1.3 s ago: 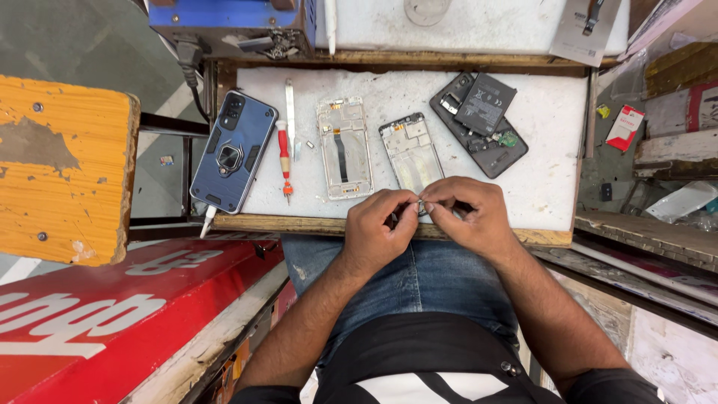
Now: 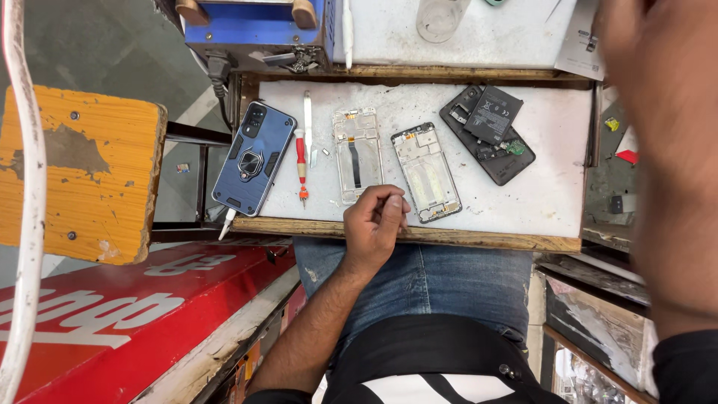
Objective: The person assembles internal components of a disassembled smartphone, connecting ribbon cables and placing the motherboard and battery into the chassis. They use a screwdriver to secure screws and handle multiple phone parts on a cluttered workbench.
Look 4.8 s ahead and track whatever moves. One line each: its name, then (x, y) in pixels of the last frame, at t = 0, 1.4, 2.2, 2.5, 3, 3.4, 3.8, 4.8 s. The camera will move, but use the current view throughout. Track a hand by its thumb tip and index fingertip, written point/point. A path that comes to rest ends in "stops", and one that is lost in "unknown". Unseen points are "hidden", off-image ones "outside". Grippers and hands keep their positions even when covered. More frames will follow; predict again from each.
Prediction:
black-edged phone midframe: (426, 172) (423, 170) (429, 187) (459, 182) (457, 188) (463, 182) (455, 187) (446, 183)
left hand: (397, 199)/(404, 195) (413, 216)/(400, 182) (417, 210)/(404, 171) (463, 249)/(462, 214) (459, 246)/(461, 222) (400, 229)/(401, 216) (298, 172)/(293, 159) (431, 159)/(430, 145)

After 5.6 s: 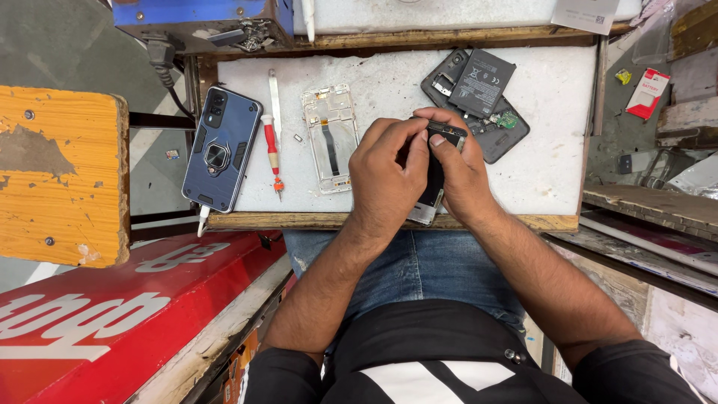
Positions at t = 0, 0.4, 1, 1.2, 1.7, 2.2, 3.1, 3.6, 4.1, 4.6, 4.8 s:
left hand: (422, 135)/(422, 122) (422, 133)/(423, 123) (421, 129)/(421, 121) (422, 128)/(421, 120) (425, 130)/(427, 120) (425, 128)/(424, 117) (257, 53)/(256, 56) (234, 1)/(229, 7) (221, 7)/(213, 2) (236, 15)/outside (222, 18)/outside
right hand: (436, 141)/(419, 116) (434, 136)/(420, 116) (434, 135)/(421, 114) (434, 135)/(421, 114) (435, 132)/(422, 113) (430, 140)/(422, 110) (427, 154)/(422, 106) stops

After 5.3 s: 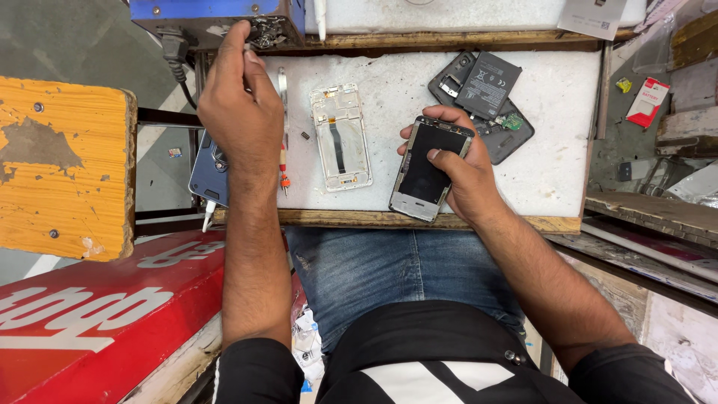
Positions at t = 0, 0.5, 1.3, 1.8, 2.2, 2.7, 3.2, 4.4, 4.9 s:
black-edged phone midframe: (431, 169) (434, 168) (437, 159) (440, 162) (439, 180) (435, 176) (435, 178) (417, 171) (417, 174)
left hand: (244, 40)/(237, 3) (245, 46)/(229, 5) (422, 334)/(441, 331) (429, 341)/(447, 328) (419, 140)/(422, 128) (418, 134)/(419, 126) (421, 131)/(421, 129) (395, 147)/(394, 138) (394, 150)/(393, 142)
right hand: (432, 157)/(426, 111) (436, 156)/(429, 109) (491, 106)/(441, 94) (499, 107)/(442, 90) (478, 111)/(408, 116) (471, 110)/(402, 117) (467, 110)/(412, 118) (421, 141)/(435, 92) (426, 143)/(431, 105)

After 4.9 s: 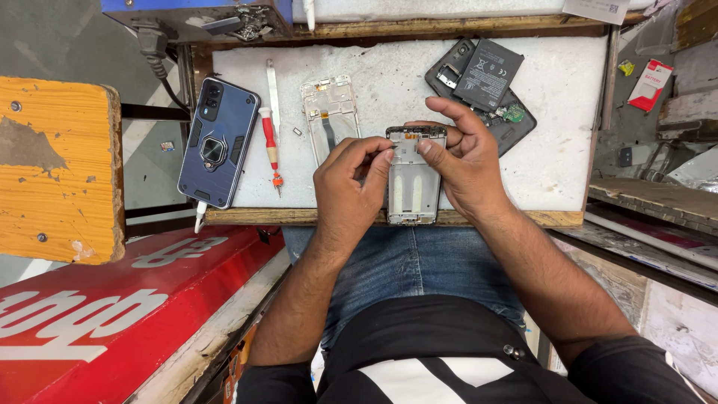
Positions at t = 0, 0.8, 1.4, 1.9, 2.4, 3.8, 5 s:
black-edged phone midframe: (415, 175) (475, 172) (479, 176) (479, 178) (430, 182) (572, 120) (572, 120)
white phone frame with ribbon cable: (333, 129) (333, 129) (333, 129) (333, 129) (333, 129) (335, 136) (399, 134)
tiny thin metal blade: (394, 146) (303, 147) (296, 143) hidden hidden hidden hidden
left hand: (391, 152)/(389, 143) (302, 153)/(296, 149) (289, 148)/(284, 139) (247, 9)/(236, 20) (297, 150)/(283, 138) (329, 167)/(313, 133) (380, 167)/(377, 133)
right hand: (424, 143)/(429, 102) (477, 111)/(441, 104) (491, 110)/(426, 109) (493, 99)/(418, 94) (434, 135)/(429, 104) (556, 118)/(555, 96) (453, 176)/(449, 153)

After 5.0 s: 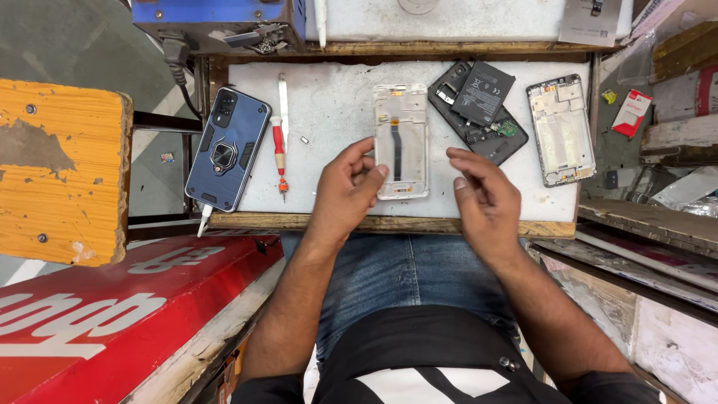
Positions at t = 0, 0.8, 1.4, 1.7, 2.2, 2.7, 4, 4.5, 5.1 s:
small green circuit board: (506, 129) (506, 129) (440, 177) (408, 201) (404, 193) (409, 191) stops
left hand: (384, 171)/(381, 140) (385, 177)/(371, 150) (382, 188)/(380, 175) (403, 212)/(400, 199) (393, 204)/(395, 195) (399, 203)/(400, 195) (389, 212)/(394, 197) (398, 207)/(394, 197) (411, 196)/(396, 193)
right hand: (453, 180)/(449, 158) (518, 149)/(522, 122) (484, 165)/(487, 165) (415, 208)/(416, 201) (415, 203)/(412, 181) (435, 191)/(417, 180) (431, 195)/(417, 187) (420, 195)/(417, 186) (421, 193)/(419, 185)

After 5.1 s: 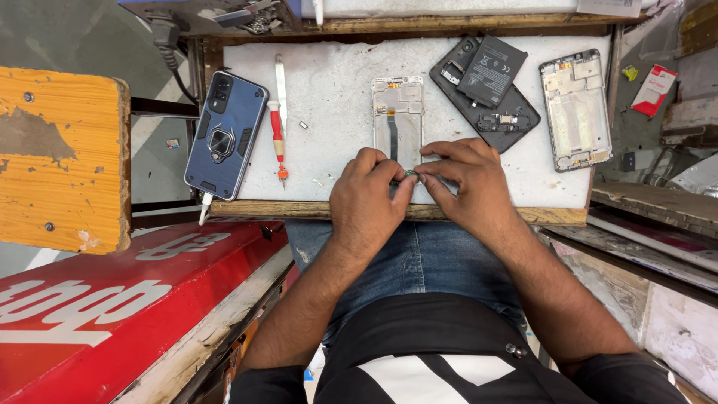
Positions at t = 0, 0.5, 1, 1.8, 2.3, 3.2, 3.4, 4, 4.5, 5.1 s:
right hand: (423, 178)/(421, 170) (423, 179)/(422, 171) (422, 179)/(422, 170) (418, 181)/(421, 170) (417, 178)/(420, 166) (419, 180)/(419, 168) (423, 175)/(420, 167) (438, 202)/(423, 182) (434, 200)/(421, 181) (435, 208)/(421, 183)

